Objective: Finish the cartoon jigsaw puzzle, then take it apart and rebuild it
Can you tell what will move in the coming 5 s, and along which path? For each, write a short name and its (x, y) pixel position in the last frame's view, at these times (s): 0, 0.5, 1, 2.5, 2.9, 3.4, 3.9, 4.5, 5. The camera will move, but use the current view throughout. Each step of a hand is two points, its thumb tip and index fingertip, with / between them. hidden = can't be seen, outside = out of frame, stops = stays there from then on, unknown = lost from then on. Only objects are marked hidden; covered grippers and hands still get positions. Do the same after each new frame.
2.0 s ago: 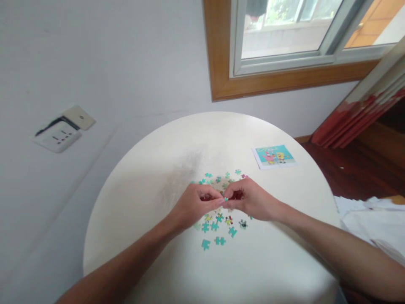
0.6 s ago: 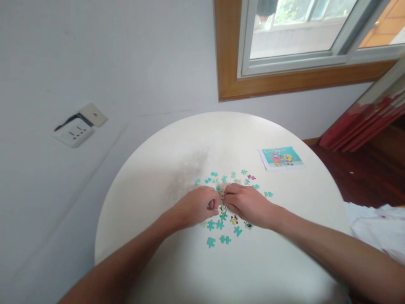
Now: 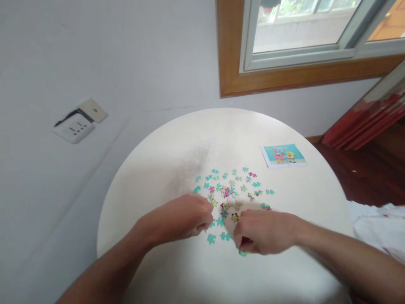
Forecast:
pale green jigsaw piece: (206, 229) (197, 235) hidden (199, 228) stops
pale teal jigsaw piece: hidden hidden hidden (203, 176) (186, 186) stops
left hand: (199, 221)/(195, 232) (191, 225)/(190, 233) (194, 224)/(193, 234) (211, 178)/(211, 178) (185, 182)/(185, 184) (225, 196)/(225, 190) (225, 200)/(225, 196) (224, 200)/(226, 196) (225, 196)/(224, 200)
right hand: (248, 247)/(257, 256) (244, 249)/(250, 258) (243, 206)/(238, 206) (271, 180)/(268, 183) (245, 200)/(245, 203) (246, 202)/(247, 207) (234, 199)/(229, 199) (237, 200)/(232, 201) (235, 186)/(235, 190)

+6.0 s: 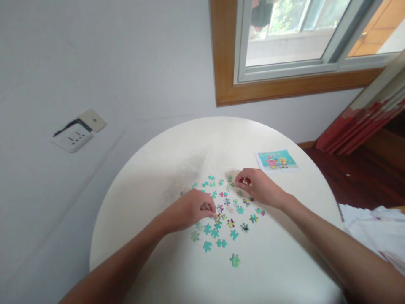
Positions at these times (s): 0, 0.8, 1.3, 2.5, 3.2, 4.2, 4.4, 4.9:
pile of jigsaw pieces: (227, 212) (227, 212) (227, 212) (222, 217) (226, 219) (227, 229) stops
pink and brown jigsaw piece: (217, 215) (209, 222) (209, 261) (211, 255) stops
left hand: (216, 215)/(215, 218) (208, 226)/(209, 229) (202, 265)/(208, 261) (208, 204)/(205, 181) (213, 210)/(217, 186) (222, 208)/(230, 200) (221, 205)/(229, 198) (212, 188)/(219, 190)
right hand: (239, 184)/(237, 187) (228, 211)/(227, 211) (242, 224)/(242, 232) (235, 202)/(230, 184) (242, 195)/(233, 179) (237, 203)/(226, 197) (239, 202)/(228, 195) (244, 196)/(234, 193)

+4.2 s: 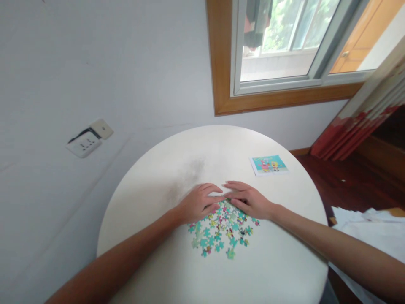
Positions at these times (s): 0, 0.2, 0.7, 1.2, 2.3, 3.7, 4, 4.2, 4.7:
teal jigsaw piece: hidden hidden hidden (205, 199) (204, 195) (209, 179) stops
left hand: (219, 207)/(226, 200) (218, 204)/(225, 198) (210, 188)/(216, 191) (207, 203)/(208, 199) (205, 198)/(206, 195) (210, 183)/(211, 178) stops
right hand: (232, 201)/(222, 196) (234, 201)/(224, 195) (238, 195)/(230, 193) (237, 195)/(227, 191) (238, 183)/(234, 187) (225, 180)/(217, 183) (231, 171)/(225, 173) (231, 172)/(225, 174) (230, 176)/(226, 178)

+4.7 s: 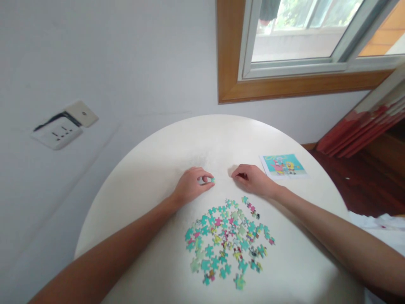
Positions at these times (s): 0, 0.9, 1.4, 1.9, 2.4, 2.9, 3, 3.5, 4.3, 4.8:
right hand: (238, 178)/(232, 180) (246, 179)/(241, 183) (244, 180)/(240, 182) (245, 181)/(242, 185) (248, 189)/(246, 194) (246, 192)/(246, 197) (246, 191)/(246, 196) (243, 187)/(245, 191) stops

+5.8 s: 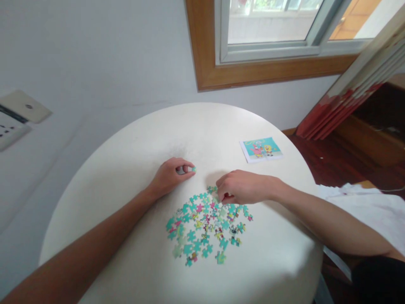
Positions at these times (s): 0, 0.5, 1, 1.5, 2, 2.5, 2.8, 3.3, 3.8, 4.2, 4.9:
right hand: (225, 201)/(234, 205) (222, 163)/(216, 166) (214, 191)/(218, 189) (220, 183)/(219, 187) (219, 183)/(217, 186) (214, 182)/(212, 187) (214, 181)/(211, 186) (215, 179)/(210, 184) (216, 175)/(213, 178) stops

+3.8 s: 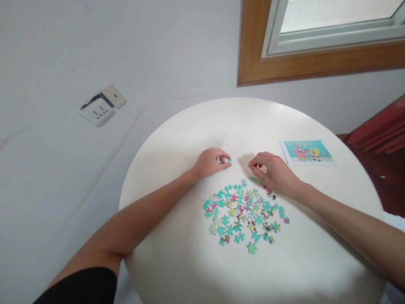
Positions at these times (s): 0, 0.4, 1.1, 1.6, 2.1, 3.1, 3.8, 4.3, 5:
light green jigsaw piece: hidden hidden hidden hidden hidden (206, 202) (236, 161) stops
right hand: (253, 168)/(249, 171) (255, 167)/(251, 170) (254, 167)/(251, 171) (254, 167)/(251, 171) (252, 168)/(249, 171) (216, 209)/(215, 212) (236, 158)/(236, 161) (237, 159)/(235, 163) (239, 163)/(238, 162)

